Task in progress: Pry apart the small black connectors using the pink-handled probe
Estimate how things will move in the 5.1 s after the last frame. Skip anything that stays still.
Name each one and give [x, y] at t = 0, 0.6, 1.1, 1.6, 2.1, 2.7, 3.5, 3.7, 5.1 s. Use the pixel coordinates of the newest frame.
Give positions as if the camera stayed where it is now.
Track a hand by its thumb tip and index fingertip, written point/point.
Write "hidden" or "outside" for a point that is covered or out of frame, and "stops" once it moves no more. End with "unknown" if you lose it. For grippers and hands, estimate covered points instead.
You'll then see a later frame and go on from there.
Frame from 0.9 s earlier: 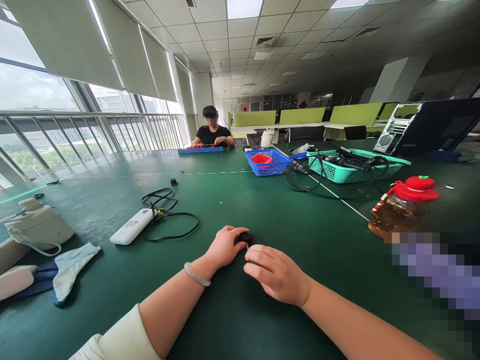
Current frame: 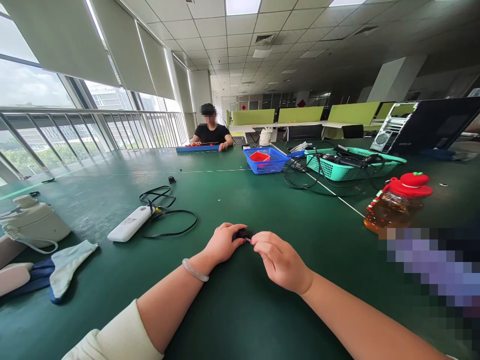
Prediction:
right hand: [265, 247]/[252, 252] [266, 245]/[256, 251] [266, 248]/[254, 254] [264, 249]/[253, 258] [253, 267]/[244, 273] [259, 260]/[247, 268] [260, 257]/[248, 265] [256, 264]/[245, 270] [254, 268]/[244, 275]

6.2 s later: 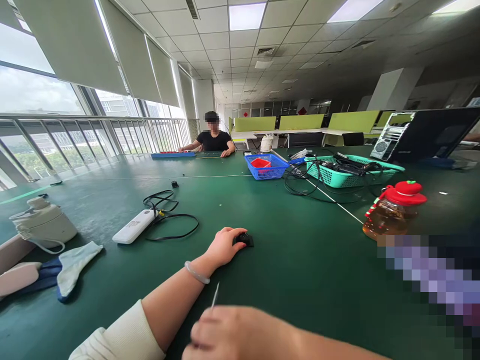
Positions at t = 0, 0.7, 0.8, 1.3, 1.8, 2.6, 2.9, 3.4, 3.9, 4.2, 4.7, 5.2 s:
pink-handled probe: [214, 302] [280, 231] [279, 233] [272, 248] [257, 275] [257, 268] [256, 272] [257, 266] [262, 256] [268, 246] [277, 237] [273, 242]
black connector insert with metal pins: hidden hidden hidden hidden hidden hidden hidden hidden [247, 233] [247, 231] [253, 234] [257, 237]
right hand: outside [272, 225]/[276, 228] [272, 227]/[274, 234] [260, 244]/[264, 252] [251, 268]/[255, 274] [249, 265]/[257, 271] [244, 272]/[257, 274] [248, 262]/[256, 269] [252, 251]/[256, 258] [257, 243]/[259, 250] [268, 227]/[271, 241] [263, 232]/[266, 247]

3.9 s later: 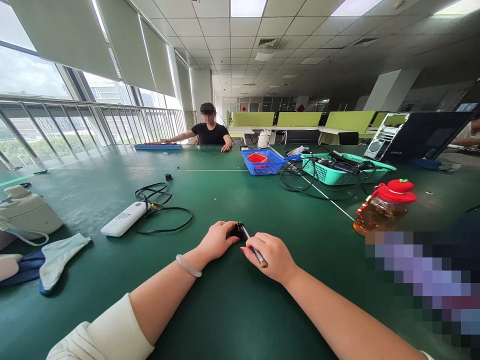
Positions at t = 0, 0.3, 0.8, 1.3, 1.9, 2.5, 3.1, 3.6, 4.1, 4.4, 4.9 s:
pink-handled probe: [256, 250] [261, 241] [271, 231] [267, 236] [267, 237] [266, 239] [260, 247] [268, 239] [271, 237] [277, 225] [276, 229]
black connector insert with metal pins: [241, 227] [241, 226] [247, 229] [251, 231] stops
left hand: [236, 238]/[239, 225] [238, 238]/[239, 223] [238, 238]/[241, 227] [240, 245]/[242, 233] [241, 245]/[245, 232] [242, 246]/[245, 232] [246, 249]/[247, 233] [244, 248]/[247, 233] [242, 238]/[248, 227] [232, 228]/[237, 221] [238, 231]/[239, 228]
right hand: [246, 246]/[250, 252] [251, 238]/[253, 244] [262, 222]/[265, 236] [257, 226]/[259, 242] [256, 225]/[260, 243] [256, 228]/[259, 246] [248, 240]/[252, 255] [258, 229]/[260, 245] [261, 227]/[261, 242] [269, 218]/[268, 227] [271, 217]/[269, 233]

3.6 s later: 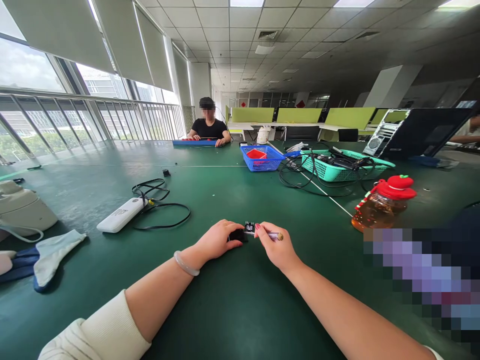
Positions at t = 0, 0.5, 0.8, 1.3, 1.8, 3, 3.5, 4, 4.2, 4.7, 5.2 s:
pink-handled probe: [266, 235] [270, 233] [276, 221] [274, 225] [273, 228] [264, 230] stops
small black connector housing: [237, 236] [236, 232] [237, 235] [238, 235] [234, 233] [163, 268] [110, 272] [126, 258] [131, 257] stops
black connector insert with metal pins: [250, 227] [250, 227] [250, 227] [249, 227] [247, 232] [247, 232] [247, 232] [137, 256] hidden hidden hidden
left hand: [242, 244]/[245, 229] [241, 234]/[246, 223] [230, 224]/[236, 217] [236, 227]/[237, 224] [236, 234]/[242, 221] [171, 272]/[173, 268] [122, 257]/[127, 246] [123, 257]/[133, 240] [126, 256]/[140, 242] [135, 261]/[141, 242] [115, 259]/[121, 245]
right hand: [256, 224]/[258, 241] [259, 223]/[259, 238] [267, 214]/[267, 223] [269, 213]/[267, 229] [267, 215]/[266, 233] [256, 226]/[257, 233] stops

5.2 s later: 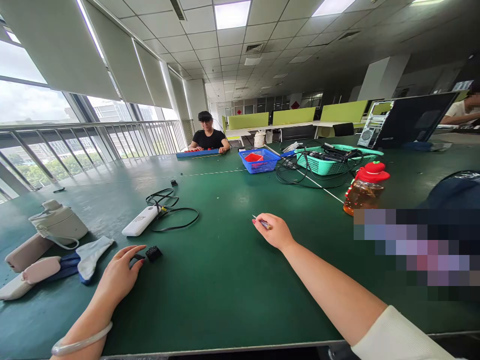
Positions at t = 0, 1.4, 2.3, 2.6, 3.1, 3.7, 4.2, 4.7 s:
pink-handled probe: [262, 222] [262, 223] [260, 224] [263, 221] [261, 222] [268, 223] [260, 239] [261, 241]
small black connector housing: [153, 254] [157, 249] [189, 251] [242, 232] [247, 223] stops
left hand: [142, 256]/[144, 245] [161, 249]/[165, 239] [193, 255]/[198, 240] [244, 236]/[250, 222] [249, 228]/[253, 214] [251, 227]/[253, 218] stops
right hand: [255, 221]/[257, 227] [254, 221]/[257, 228] [252, 224]/[255, 229] [263, 224]/[256, 221] [267, 229]/[255, 224] [260, 219]/[263, 228] [248, 238]/[257, 242] [249, 237]/[257, 242]

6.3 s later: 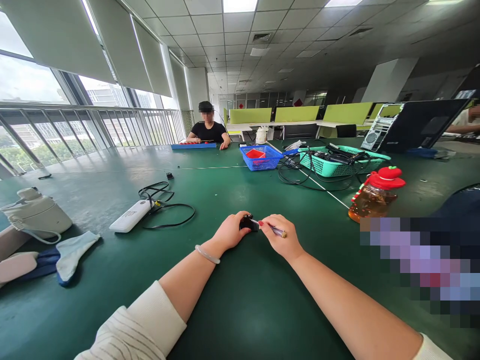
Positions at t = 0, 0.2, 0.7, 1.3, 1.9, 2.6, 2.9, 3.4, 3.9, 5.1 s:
pink-handled probe: [271, 228] [275, 223] [280, 219] [275, 225] [271, 231] [271, 227] [284, 219] [277, 220] [284, 217] [280, 220]
small black connector housing: [245, 223] [245, 224] [246, 225] [246, 226] [246, 227] [246, 227] [247, 227] [247, 227] [249, 231] [156, 247]
left hand: [249, 229]/[250, 216] [249, 230]/[250, 216] [250, 232]/[251, 221] [250, 232]/[251, 221] [251, 235]/[251, 222] [253, 233]/[251, 223] [246, 220]/[247, 211] [241, 219]/[241, 221] [257, 235]/[259, 224] [162, 247]/[165, 241]
right hand: [261, 221]/[262, 230] [268, 214]/[266, 225] [274, 207]/[276, 222] [265, 213]/[269, 230] [259, 222]/[262, 236] [260, 219]/[262, 232] [278, 208]/[275, 222] [270, 210]/[270, 223] [285, 203]/[279, 218] [278, 205]/[275, 221]

